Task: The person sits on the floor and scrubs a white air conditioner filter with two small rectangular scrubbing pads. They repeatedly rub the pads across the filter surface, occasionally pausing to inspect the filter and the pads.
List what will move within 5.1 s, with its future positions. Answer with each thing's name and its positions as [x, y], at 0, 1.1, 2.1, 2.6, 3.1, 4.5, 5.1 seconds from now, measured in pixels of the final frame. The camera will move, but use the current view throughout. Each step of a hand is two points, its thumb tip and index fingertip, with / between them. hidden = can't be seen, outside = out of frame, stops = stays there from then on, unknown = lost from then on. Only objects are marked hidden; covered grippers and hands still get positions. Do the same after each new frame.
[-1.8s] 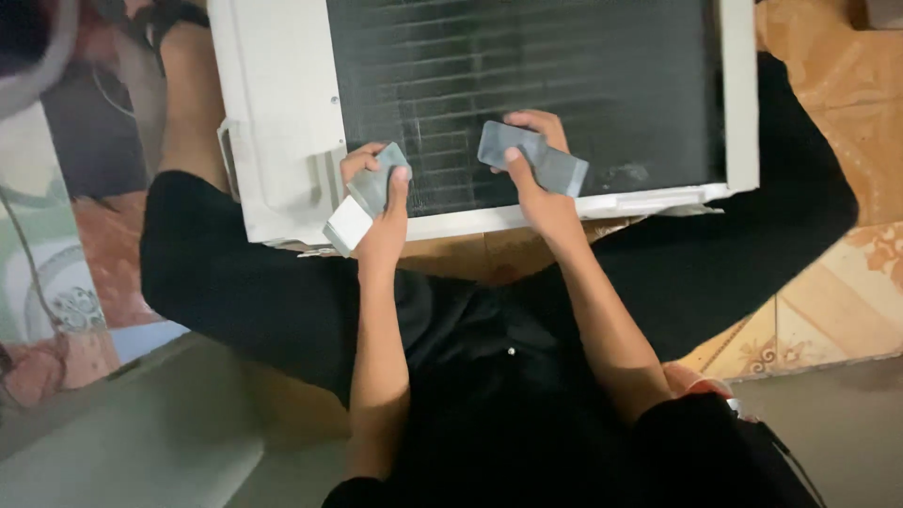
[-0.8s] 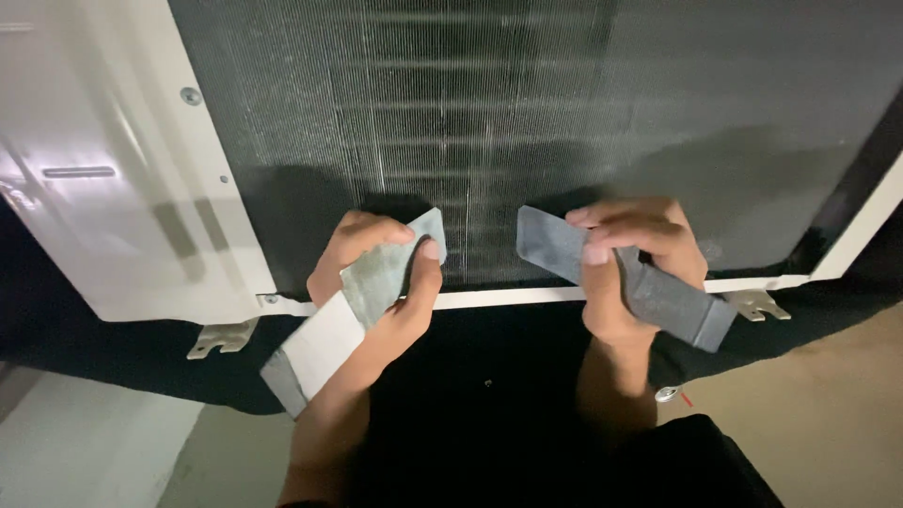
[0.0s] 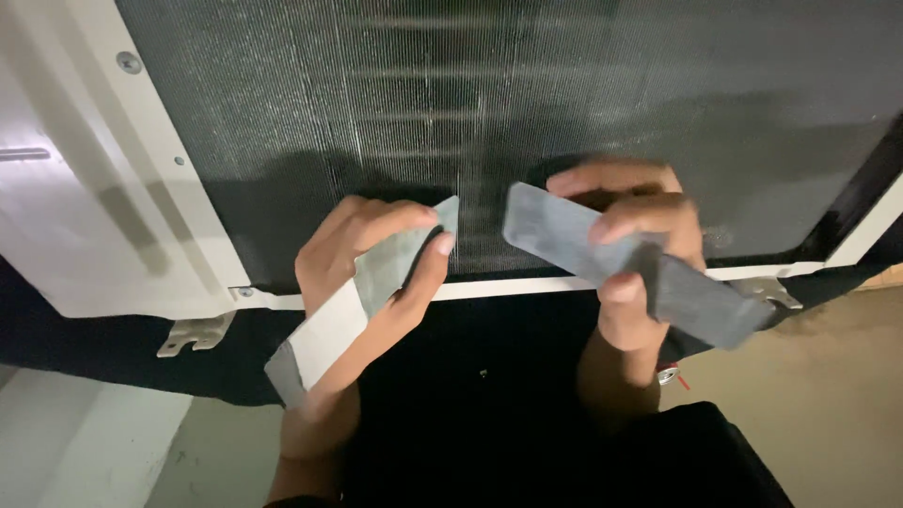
bent grey metal strip with white label: [361, 294] [357, 292] [399, 299] [389, 308] [387, 305] [382, 309] [389, 307]
bent plain grey metal strip: [635, 264] [585, 228] [612, 211] [614, 210] [607, 207] [595, 209] [596, 210]
left hand: [446, 236]/[422, 215] [440, 221]/[410, 208] [428, 222]/[425, 200] [416, 232]/[411, 211] stops
right hand: [610, 267]/[597, 221] [575, 255]/[597, 213] [620, 229]/[627, 193] [620, 227]/[627, 191] [618, 222]/[618, 187] [596, 224]/[602, 189] [601, 221]/[603, 188]

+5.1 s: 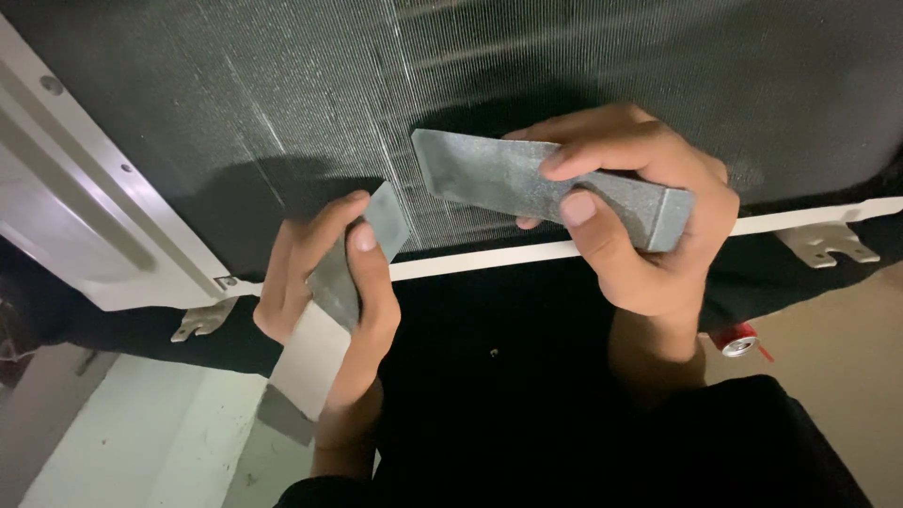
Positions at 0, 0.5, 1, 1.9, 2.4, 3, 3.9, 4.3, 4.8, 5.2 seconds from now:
bent grey metal strip with white label: [333, 305] [330, 308] [331, 300] [364, 310] [366, 313] [285, 340] [326, 313] [357, 299] [375, 301] [396, 285]
bent plain grey metal strip: [552, 188] [557, 192] [564, 192] [565, 187] [565, 188] [562, 183] [678, 280] [617, 293] [800, 263] [641, 258]
left hand: [361, 223]/[352, 203] [358, 225]/[348, 202] [362, 218]/[351, 193] [380, 226]/[380, 202] [380, 229]/[374, 205] [316, 255]/[314, 231] [353, 234]/[354, 217] [408, 230]/[379, 201] [442, 255]/[396, 188] [438, 263]/[396, 197]
right hand: [560, 201]/[559, 160] [564, 208]/[564, 171] [568, 210]/[571, 167] [573, 206]/[573, 164] [576, 204]/[571, 163] [573, 201]/[570, 157] [583, 289]/[611, 228] [545, 224]/[587, 225] [743, 191]/[708, 165] [591, 213]/[609, 197]

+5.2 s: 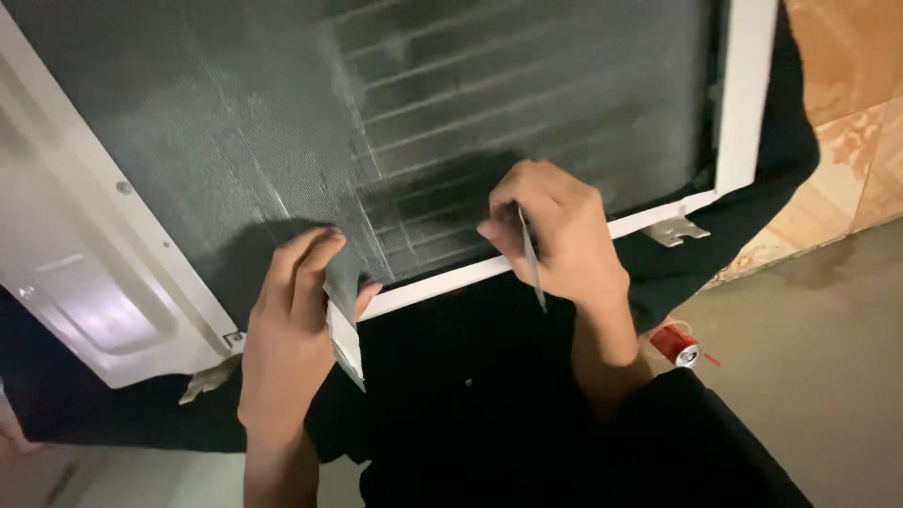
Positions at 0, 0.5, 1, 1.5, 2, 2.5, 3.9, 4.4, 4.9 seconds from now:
bent grey metal strip with white label: [344, 313] [339, 291] [338, 297] [312, 278] [321, 181] [296, 98] [349, 121] [344, 120] [261, 98]
bent plain grey metal strip: [531, 257] [741, 128] [717, 192] [703, 203] [686, 160] outside [415, 88] [408, 80] [506, 21]
left hand: [378, 290]/[334, 240] [381, 290]/[333, 226] [386, 282]/[336, 231] [374, 259]/[309, 215] [393, 178]/[318, 100] [383, 122]/[297, 30] [375, 160]/[312, 30] [378, 142]/[318, 44] [370, 135]/[264, 36]
right hand: [489, 231]/[496, 216] [700, 102]/[703, 73] [678, 161]/[669, 157] [641, 177]/[640, 152] [610, 150]/[605, 129] outside [365, 106]/[340, 8] [368, 104]/[361, 54] [404, 39]/[418, 20]

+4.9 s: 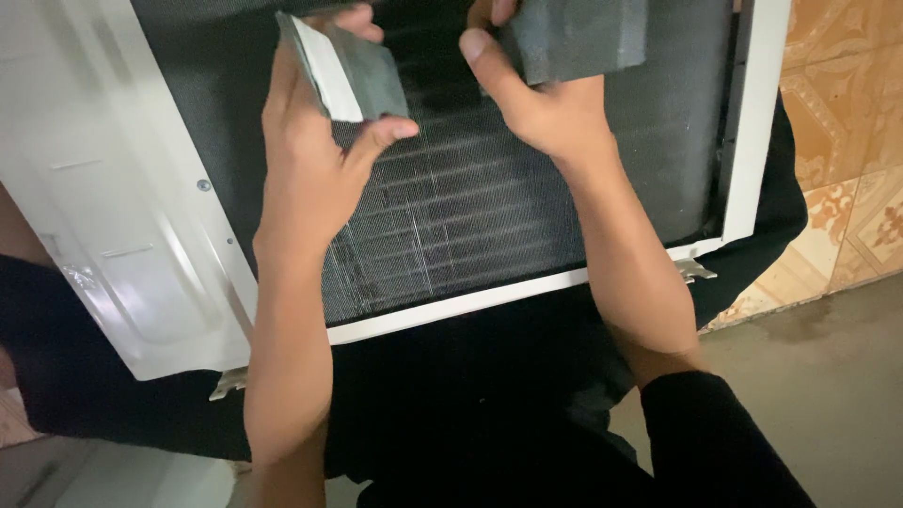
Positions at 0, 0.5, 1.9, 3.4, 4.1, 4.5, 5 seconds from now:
bent grey metal strip with white label: [343, 73] [386, 77] [378, 18] [385, 97] [390, 107] [405, 185] [393, 181]
bent plain grey metal strip: [571, 35] [497, 67] [551, 88] [475, 49] [478, 55] [649, 134] [649, 156]
left hand: [430, 123]/[362, 17] [420, 124]/[382, 9] [388, 51]/outside [417, 107]/[396, 51] [421, 125]/[397, 64] [448, 211]/[406, 131] [435, 195]/[401, 129]
right hand: [473, 41]/[495, 24] [449, 81]/[455, 51] [573, 72]/outside [516, 45]/outside [526, 73]/outside [675, 112]/[604, 66] [660, 121]/[614, 102]

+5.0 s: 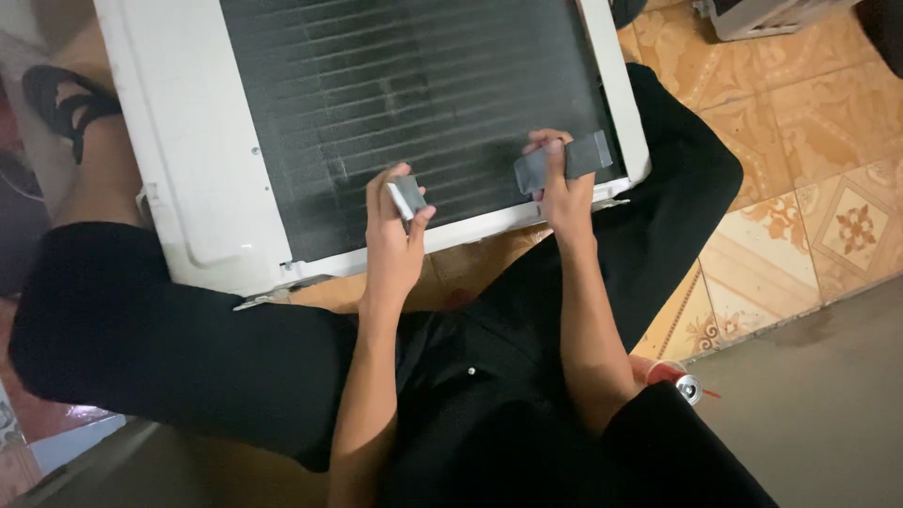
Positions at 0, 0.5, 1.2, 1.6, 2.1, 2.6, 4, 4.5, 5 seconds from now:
bent grey metal strip with white label: [406, 196] [390, 193] [364, 194] [367, 192] [367, 193] [370, 194] [374, 196] [389, 209] [372, 217]
bent plain grey metal strip: [563, 162] [556, 163] [558, 162] [550, 161] [550, 162] [536, 170] [529, 161] [585, 155] [602, 157]
left hand: [433, 201]/[408, 164] [420, 198]/[396, 164] [402, 194]/[374, 164] [402, 195]/[377, 164] [405, 195]/[378, 165] [410, 194]/[381, 164] [416, 193]/[383, 167] [437, 205]/[397, 175] [400, 199]/[372, 187]
right hand: [558, 138]/[533, 139] [534, 146]/[508, 142] [535, 149]/[510, 145] [525, 147]/[502, 144] [523, 151]/[503, 160] [515, 150]/[505, 162] [515, 149]/[501, 157] [550, 141]/[548, 140] [572, 134]/[571, 130]

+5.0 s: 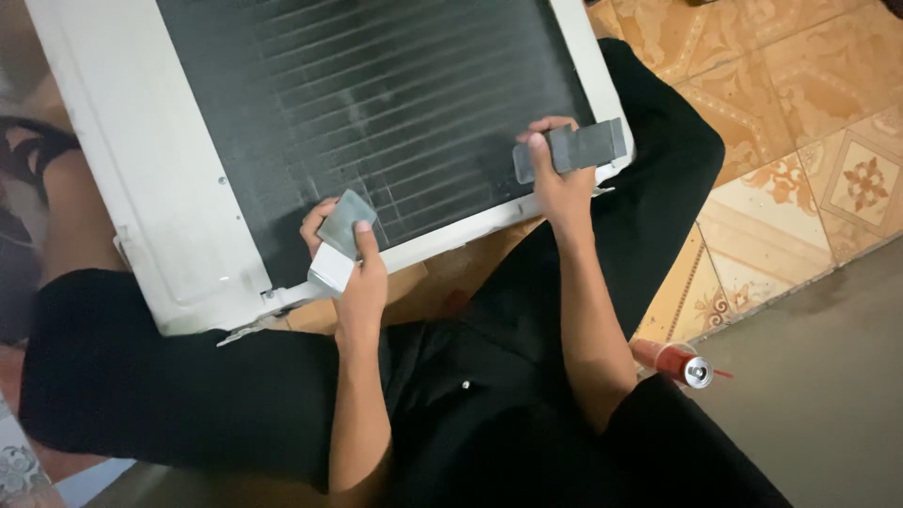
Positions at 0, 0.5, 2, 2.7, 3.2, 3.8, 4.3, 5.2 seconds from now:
bent plain grey metal strip: [569, 151] [606, 158] [586, 162] [578, 164] [578, 161] [580, 163] [589, 159] [597, 158]
right hand: [535, 132]/[534, 126] [614, 132]/[585, 126] [575, 141]/[573, 134] [560, 142]/[560, 136] [559, 145]/[561, 137] [566, 141]/[562, 136] [576, 138]/[574, 131] [590, 138]/[584, 128]

